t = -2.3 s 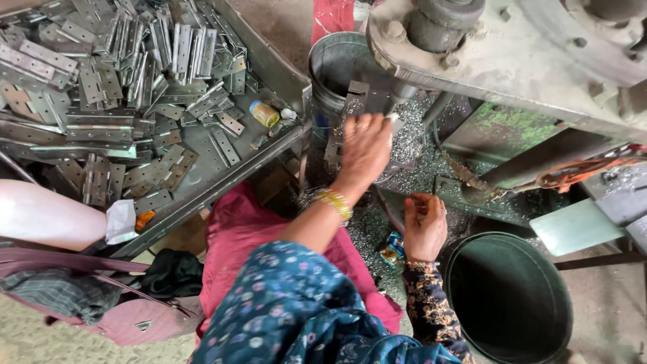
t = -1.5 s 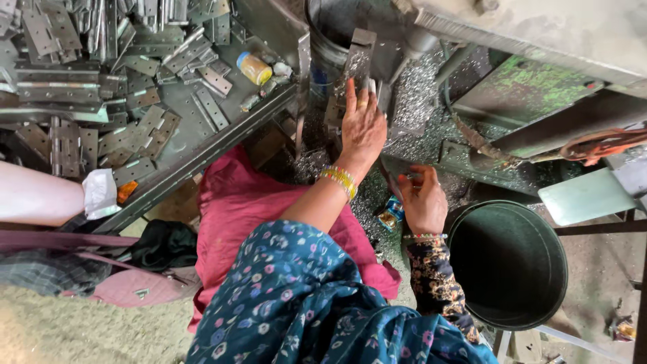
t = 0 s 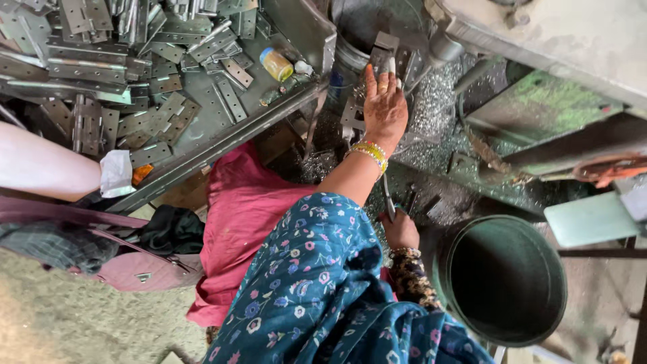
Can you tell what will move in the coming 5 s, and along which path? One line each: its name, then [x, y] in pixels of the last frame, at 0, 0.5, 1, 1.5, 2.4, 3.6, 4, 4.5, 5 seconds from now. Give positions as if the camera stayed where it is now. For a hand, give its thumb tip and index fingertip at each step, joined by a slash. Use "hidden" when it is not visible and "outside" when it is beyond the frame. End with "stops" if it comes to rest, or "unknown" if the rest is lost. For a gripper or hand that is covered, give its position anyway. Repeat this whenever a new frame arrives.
bent metal lever handle: [387, 197] [405, 183] [405, 183] [405, 183] [399, 187] [400, 188] [398, 187] [404, 184] [404, 184]
steel hinge: hidden hidden [196, 108] [189, 104] [406, 75] [403, 73] [404, 74] [411, 83] [391, 103]
left hand: [400, 92]/[397, 76] [234, 100]/[211, 94] [192, 115]/[174, 91] [191, 118]/[174, 106] [395, 115]/[390, 97] [395, 101]/[397, 87] [399, 96]/[400, 79] [425, 101]/[423, 97] [390, 124]/[384, 112]
right hand: [382, 211]/[395, 213] [419, 182]/[425, 185] [415, 187]/[422, 189] [413, 188]/[419, 188] [393, 203]/[410, 198] [396, 210]/[405, 211] [405, 197]/[423, 191] [423, 174]/[431, 171] [415, 181]/[424, 176]

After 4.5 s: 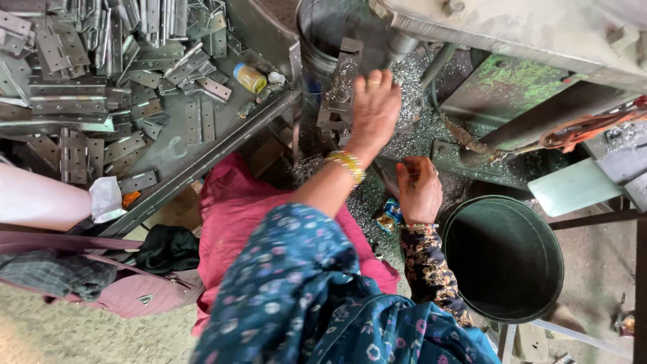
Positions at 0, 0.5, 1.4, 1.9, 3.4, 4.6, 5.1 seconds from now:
steel hinge: [378, 81] [363, 102] [366, 84] [373, 68] hidden hidden hidden
steel hinge: [200, 121] [200, 121] [200, 121] [200, 121] [205, 113] [371, 68] [373, 64]
left hand: [393, 97]/[391, 93] [364, 122]/[358, 111] [365, 107]/[363, 99] [367, 95]/[364, 83] [201, 120]/[188, 106] [366, 113]/[362, 106] [369, 99]/[365, 92]
right hand: [399, 165]/[406, 162] [394, 173]/[402, 167] [375, 206]/[388, 209] [381, 200]/[397, 202] [401, 175]/[406, 176] [382, 200]/[394, 204] [380, 206]/[390, 206]

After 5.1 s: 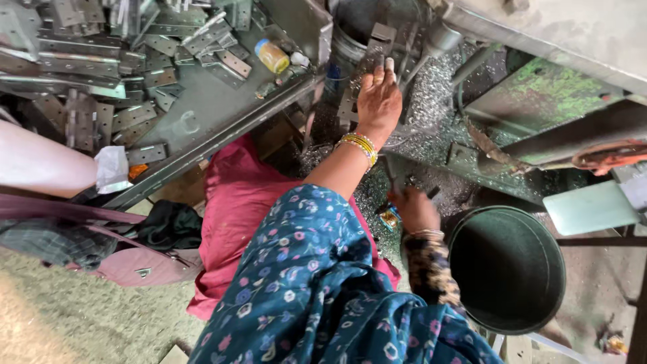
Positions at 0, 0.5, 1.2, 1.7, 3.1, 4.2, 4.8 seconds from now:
steel hinge: [402, 56] [402, 58] [396, 70] [396, 85] [399, 66] hidden hidden
steel hinge: [231, 64] [231, 64] [231, 64] [231, 64] [231, 64] hidden [213, 100]
left hand: [392, 93]/[388, 84] [395, 85]/[393, 74] [396, 100]/[392, 82] [410, 96]/[406, 93] [392, 89]/[390, 82] [243, 61]/[251, 55] [213, 105]/[220, 93]
right hand: [387, 204]/[397, 205] [388, 202]/[397, 205] [411, 183]/[424, 175] [420, 167]/[427, 163] [387, 201]/[388, 202] [429, 165]/[437, 165] [426, 168]/[431, 166]

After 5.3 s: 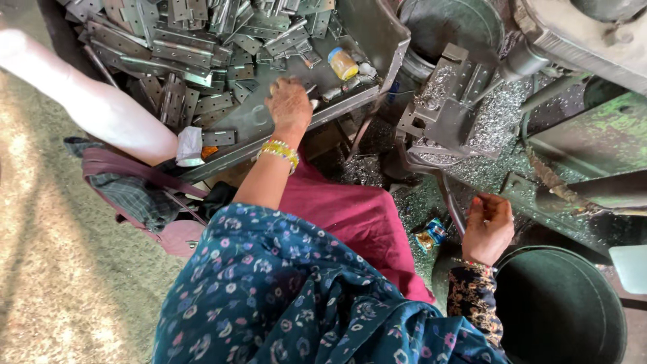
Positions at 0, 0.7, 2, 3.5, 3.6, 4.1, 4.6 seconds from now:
bent metal lever handle: [450, 200] [450, 200] [431, 211] [439, 198] [436, 206] [430, 206] [452, 198]
steel hinge: [305, 93] [294, 80] [476, 85] [473, 71] [476, 70] [476, 64] [460, 106]
left hand: [308, 98]/[300, 81] [291, 82]/[294, 67] [446, 130]/[443, 112] [455, 108]/[458, 92] [459, 104]/[460, 85] [462, 98]/[462, 81] [459, 132]/[463, 113]
right hand: [477, 198]/[481, 197] [468, 201]/[472, 198] [425, 220]/[437, 227] [434, 216]/[447, 229] [429, 219]/[442, 226] [419, 221]/[429, 225] [481, 188]/[486, 194]

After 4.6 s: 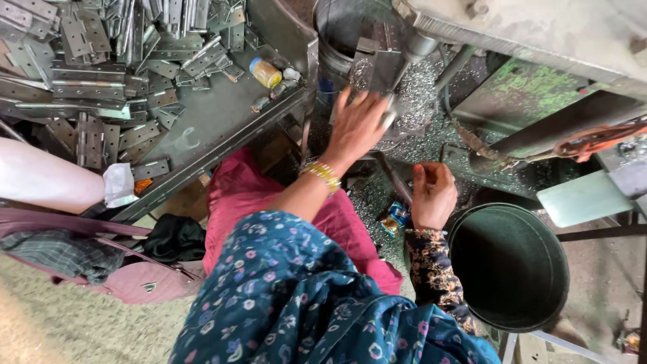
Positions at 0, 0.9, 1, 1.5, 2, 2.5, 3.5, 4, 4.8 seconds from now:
bent metal lever handle: [394, 179] [382, 191] [385, 187] [391, 182] [388, 188] [387, 172] stops
steel hinge: [378, 93] [380, 96] [383, 92] [387, 81] [389, 68] hidden hidden hidden hidden
left hand: [386, 117]/[386, 99] [383, 118]/[375, 101] [378, 114]/[375, 107] [379, 99]/[376, 87] [383, 98]/[378, 86] [268, 85]/[249, 62] [187, 77]/[166, 63] [233, 75]/[229, 66] [231, 89]/[225, 81]
right hand: [416, 165]/[423, 169] [374, 210]/[385, 211] [383, 206]/[393, 208] [389, 206]/[401, 207] [390, 212]/[398, 213] [429, 173]/[433, 175] [420, 156]/[425, 163] [418, 160]/[424, 168] [415, 160]/[419, 164]

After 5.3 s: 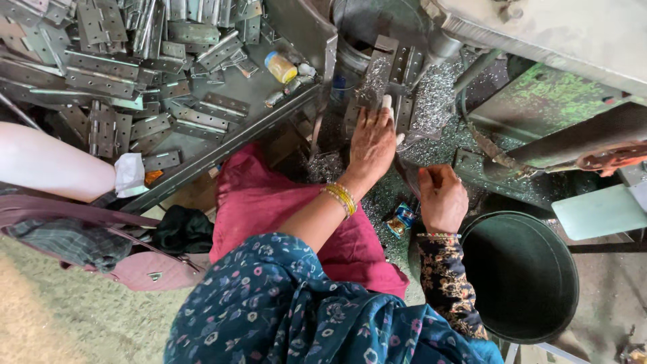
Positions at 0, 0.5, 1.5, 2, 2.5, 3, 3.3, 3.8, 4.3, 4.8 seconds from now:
bent metal lever handle: [406, 177] [395, 196] [397, 190] [403, 184] [402, 182] [402, 185] [399, 177] [402, 180] [400, 184] [395, 196]
steel hinge: [398, 109] [401, 88] [404, 75] [409, 67] [403, 82] [399, 88] [391, 106] [399, 91] [406, 76] [409, 67]
left hand: [399, 138]/[391, 120] [398, 118]/[389, 100] [402, 102]/[400, 86] [403, 93]/[402, 78] [406, 109]/[397, 87] [417, 97]/[412, 100] [393, 125]/[387, 108] [395, 108]/[394, 97] [401, 101]/[396, 94] [403, 85]/[398, 68]
right hand: [422, 170]/[427, 172] [388, 205]/[398, 206] [394, 207]/[406, 210] [401, 204]/[412, 208] [406, 202]/[423, 201] [400, 197]/[417, 194] [397, 195]/[416, 190] [400, 203]/[412, 209] [397, 206]/[406, 209] [392, 207]/[407, 211]

